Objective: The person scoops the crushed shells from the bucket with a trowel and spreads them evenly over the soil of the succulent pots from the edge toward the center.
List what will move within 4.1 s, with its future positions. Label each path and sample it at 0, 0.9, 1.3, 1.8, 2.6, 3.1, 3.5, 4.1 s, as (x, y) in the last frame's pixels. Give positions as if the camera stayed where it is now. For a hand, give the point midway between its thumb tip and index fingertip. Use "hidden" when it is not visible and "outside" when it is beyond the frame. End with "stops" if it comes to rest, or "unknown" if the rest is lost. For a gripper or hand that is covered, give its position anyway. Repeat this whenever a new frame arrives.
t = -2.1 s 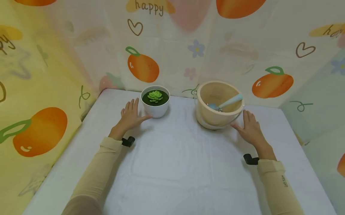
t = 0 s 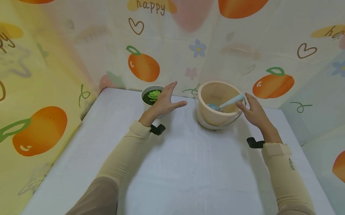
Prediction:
light blue trowel: (225, 105) (225, 105) (225, 105) (222, 102) (219, 98) (226, 96) (226, 99) (221, 99)
left hand: (178, 92) (196, 96) (200, 97) (201, 97) unknown
right hand: (238, 97) (236, 97) (236, 97) (230, 92) (220, 91) (224, 89) (223, 91) (219, 89)

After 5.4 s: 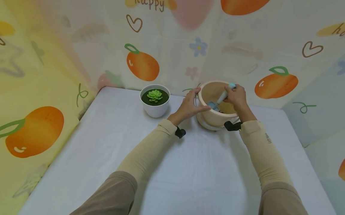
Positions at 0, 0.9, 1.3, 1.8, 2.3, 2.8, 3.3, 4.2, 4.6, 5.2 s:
light blue trowel: (221, 99) (221, 97) (223, 96) (223, 95) (221, 97) (221, 96) (216, 96) (221, 98) (224, 96) (233, 92)
scoop of crushed shells: hidden hidden hidden hidden hidden hidden hidden hidden (209, 102) (215, 96)
right hand: (223, 87) (225, 86) (229, 84) (229, 83) (223, 86) (218, 86) (216, 86) (224, 85) (231, 83) (245, 81)

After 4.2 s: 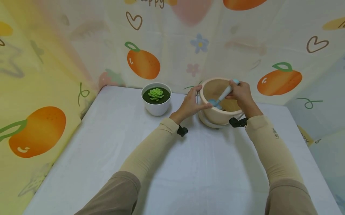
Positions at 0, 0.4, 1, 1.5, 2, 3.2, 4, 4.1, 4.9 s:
light blue trowel: (223, 96) (226, 94) (235, 90) (240, 89) (241, 91) (241, 88) (230, 83) (227, 83) (203, 81)
scoop of crushed shells: hidden (211, 100) (217, 94) (221, 91) (222, 93) (221, 89) (209, 86) (207, 85) (185, 84)
left hand: (203, 96) (203, 96) (203, 95) (203, 95) (201, 96) (199, 94) (186, 91) (184, 91) (166, 90)
right hand: (226, 83) (233, 80) (248, 79) (256, 77) (256, 80) (258, 78) (246, 73) (244, 72) (218, 70)

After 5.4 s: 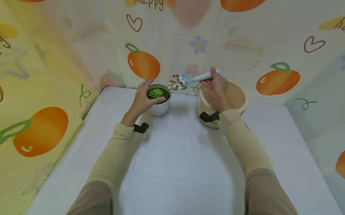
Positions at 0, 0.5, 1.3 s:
light blue trowel: (195, 79) (185, 81) (172, 86)
scoop of crushed shells: (177, 82) (167, 85) (157, 91)
left hand: (156, 89) (149, 90) (147, 95)
right hand: (208, 69) (197, 70) (183, 74)

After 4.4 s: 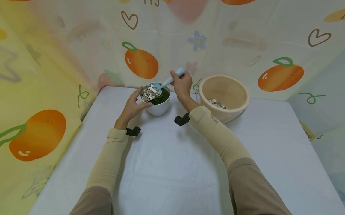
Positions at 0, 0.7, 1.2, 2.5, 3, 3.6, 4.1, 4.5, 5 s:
right hand: (170, 72) (168, 72) (167, 71) (168, 73) (167, 73) (164, 75) stops

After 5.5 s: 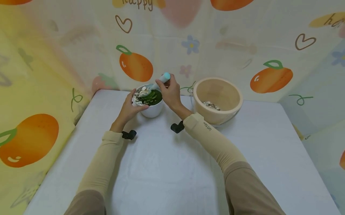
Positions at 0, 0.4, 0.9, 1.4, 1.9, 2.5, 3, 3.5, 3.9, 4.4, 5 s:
right hand: (156, 79) (153, 79) (154, 79) (153, 80) (152, 78) (151, 78) (150, 80) stops

